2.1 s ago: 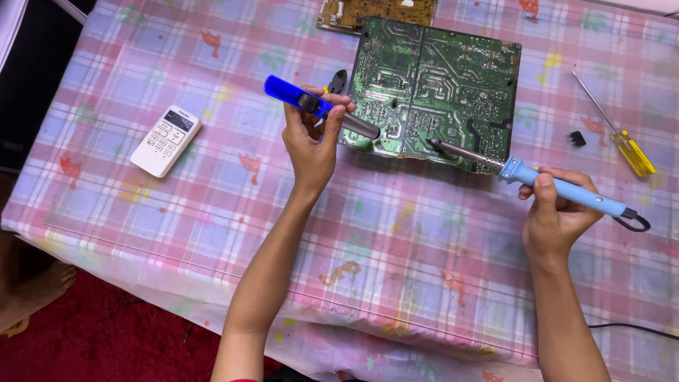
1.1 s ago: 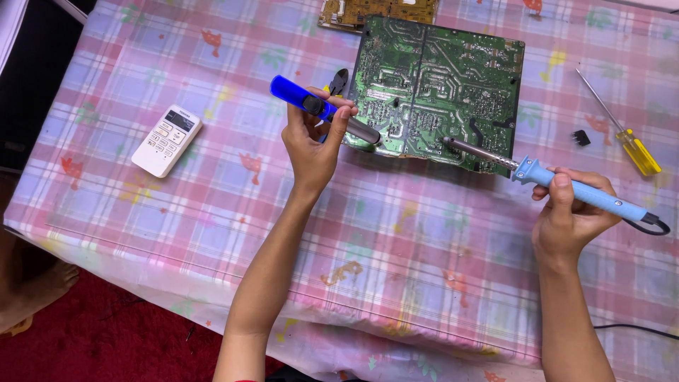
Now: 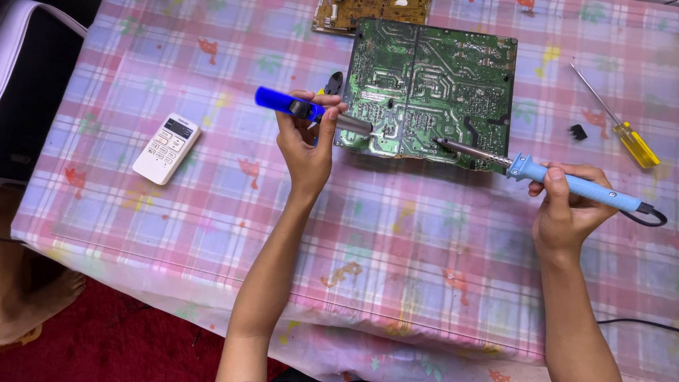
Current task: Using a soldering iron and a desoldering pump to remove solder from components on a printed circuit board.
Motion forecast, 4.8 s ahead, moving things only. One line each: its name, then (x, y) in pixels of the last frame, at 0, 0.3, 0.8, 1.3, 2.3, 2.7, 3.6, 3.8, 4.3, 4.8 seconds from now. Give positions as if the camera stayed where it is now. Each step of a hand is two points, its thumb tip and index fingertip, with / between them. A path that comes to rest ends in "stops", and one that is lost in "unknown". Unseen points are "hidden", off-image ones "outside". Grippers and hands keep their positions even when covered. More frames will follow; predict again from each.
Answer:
light blue soldering iron: (541, 174) (542, 174) (542, 175) (557, 172) (564, 171) stops
blue and silver desoldering pump: (315, 111) (317, 114) (377, 140) (399, 146) (329, 108) (288, 111) (307, 135) (301, 139) (299, 136) (279, 116)
left hand: (332, 109)/(315, 101) (333, 115)/(316, 102) (389, 149)/(380, 131) (414, 156)/(414, 140) (345, 106)/(334, 97) (284, 107)/(297, 95) (300, 119)/(298, 118) (285, 126)/(292, 123) (290, 124)/(274, 129) (287, 104)/(261, 84)
right hand: (554, 168)/(556, 175) (555, 168)/(556, 175) (553, 169)/(555, 174) (572, 165)/(576, 171) (577, 164)/(583, 171) stops

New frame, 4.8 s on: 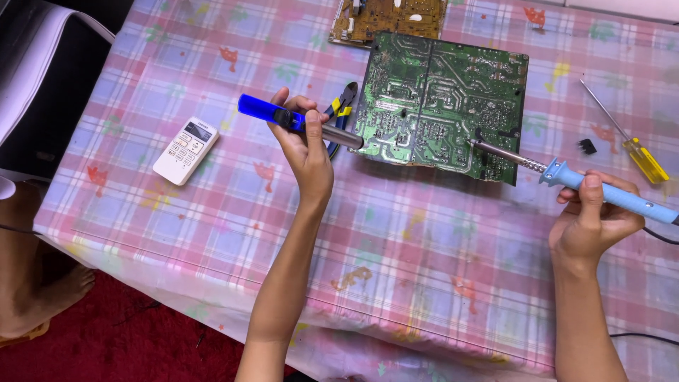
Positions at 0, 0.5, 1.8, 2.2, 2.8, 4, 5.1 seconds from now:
light blue soldering iron: (573, 179) (569, 180) (573, 181) (573, 182) (565, 174) (603, 141) (575, 183)
blue and silver desoldering pump: (300, 123) (309, 125) (466, 308) (379, 214) (309, 137) (347, 130) (340, 131)
left hand: (309, 112)/(285, 93) (290, 108)/(292, 105) (425, 351)/(439, 355) unknown
right hand: (590, 174)/(592, 183) (586, 175)/(587, 181) (588, 176)/(592, 183) (590, 175)/(592, 183) (583, 169)/(589, 170) (617, 139)/(620, 143) (594, 176)/(591, 186)

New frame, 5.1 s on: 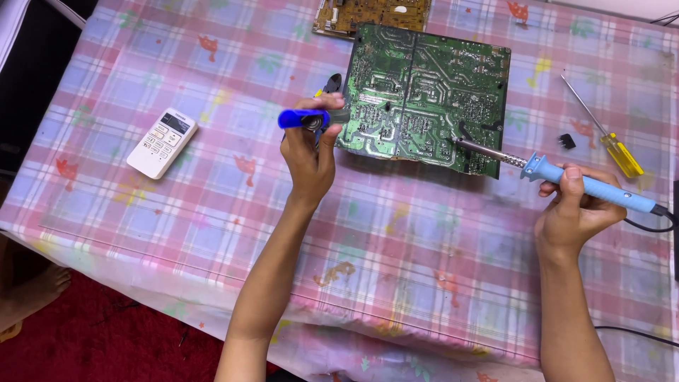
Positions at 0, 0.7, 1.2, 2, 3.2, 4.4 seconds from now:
light blue soldering iron: (554, 174) (555, 164) (557, 162) (521, 201) (508, 208) (572, 197)
blue and silver desoldering pump: (318, 118) (374, 131) (382, 130) (393, 128) (400, 131) (449, 88)
left hand: (334, 124)/(321, 104) (383, 139)/(373, 119) (395, 139)/(384, 119) (407, 139)/(393, 120) (414, 141)/(398, 120) (460, 110)/(455, 67)
right hand: (572, 167)/(570, 177) (570, 156)/(570, 161) (568, 154)/(572, 156) (527, 201)/(531, 200) (511, 209)/(518, 212) (592, 201)/(596, 200)

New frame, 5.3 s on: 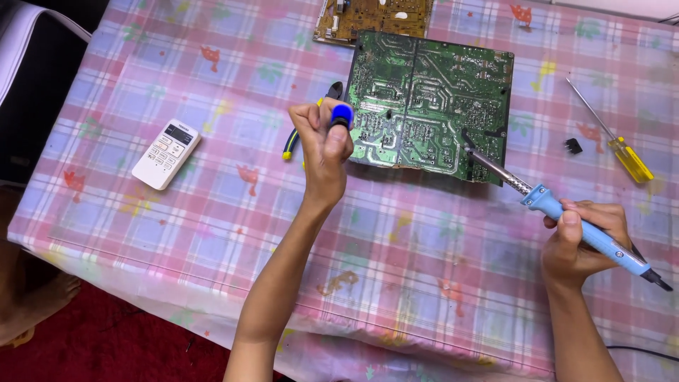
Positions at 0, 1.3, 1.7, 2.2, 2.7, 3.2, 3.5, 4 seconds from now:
light blue soldering iron: (554, 209) (539, 202) (545, 202) (515, 216) (498, 225) (496, 226) (499, 227) (511, 224)
blue and silver desoldering pump: (341, 125) (366, 148) (388, 144) (393, 143) (397, 144) (403, 150) stops
left hand: (339, 127)/(319, 129) (382, 147)/(366, 141) (402, 150)/(393, 132) (409, 151)/(395, 136) (410, 152)/(400, 136) (415, 157)/(405, 142) stops
right hand: (573, 212)/(574, 211) (558, 203)/(556, 208) (562, 198)/(561, 208) (523, 219)/(529, 223) (495, 232)/(500, 232) (498, 229)/(504, 231) (503, 228)/(508, 234) (514, 229)/(523, 227)

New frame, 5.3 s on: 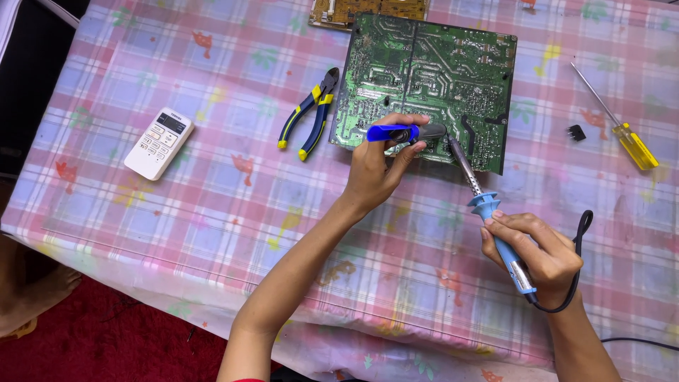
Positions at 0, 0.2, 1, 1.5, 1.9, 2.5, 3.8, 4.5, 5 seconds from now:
light blue soldering iron: (490, 216) (492, 217) (528, 206) (582, 200) (541, 194) (534, 197) (536, 195) (540, 194) (550, 188)
blue and silver desoldering pump: (410, 133) (410, 133) (418, 140) (499, 86) (304, 100) (305, 108) (289, 125) (303, 109) (345, 114)
left hand: (421, 145)/(417, 125) (422, 146)/(414, 125) (428, 153)/(423, 130) (496, 105)/(503, 77) (322, 97)/(306, 83) (301, 104)/(313, 118) (284, 118)/(264, 122) (322, 108)/(291, 92) (361, 118)/(336, 96)
right hand: (488, 222)/(491, 222) (490, 222)/(493, 223) (540, 207)/(546, 207) (599, 204)/(602, 207) (549, 196)/(557, 193) (543, 200)/(549, 197) (546, 199)/(552, 195) (555, 196)/(558, 196) (571, 184)/(571, 189)

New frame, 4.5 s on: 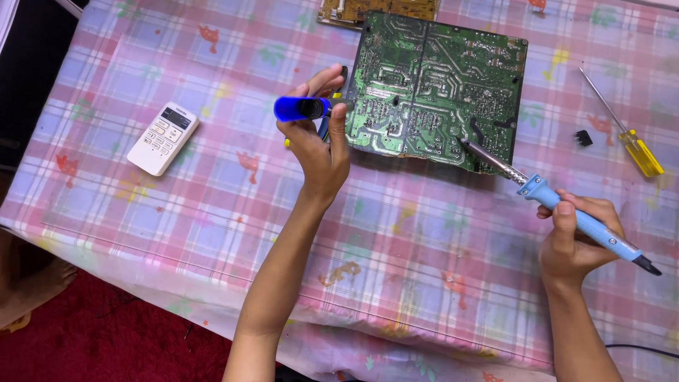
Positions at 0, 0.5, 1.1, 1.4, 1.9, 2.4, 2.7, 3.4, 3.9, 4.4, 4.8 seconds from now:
light blue soldering iron: (550, 198) (560, 192) (562, 191) (557, 192) (567, 193) (557, 192) (559, 193) (560, 191) (558, 191) (548, 198) (553, 195)
blue and silver desoldering pump: (318, 107) (360, 113) (361, 113) (360, 112) (362, 113) (360, 112) (359, 112) (360, 111) (360, 112) (353, 109) (352, 107)
left hand: (337, 107)/(307, 89) (376, 118)/(351, 95) (378, 118)/(353, 95) (377, 118)/(354, 94) (380, 118)/(357, 96) (379, 117)/(356, 96) (379, 118)/(356, 95) (378, 117)/(355, 95) (378, 117)/(353, 95) (371, 112)/(345, 90) (370, 110)/(343, 88)
right hand: (566, 202)/(568, 201) (581, 190)/(580, 195) (581, 192)/(582, 194) (578, 191)/(578, 194) (586, 193)/(587, 198) (577, 193)/(579, 197) (579, 193)/(582, 197) (581, 190)/(581, 195) (579, 190)/(579, 195) (568, 199)/(569, 202) (573, 197)/(574, 202)

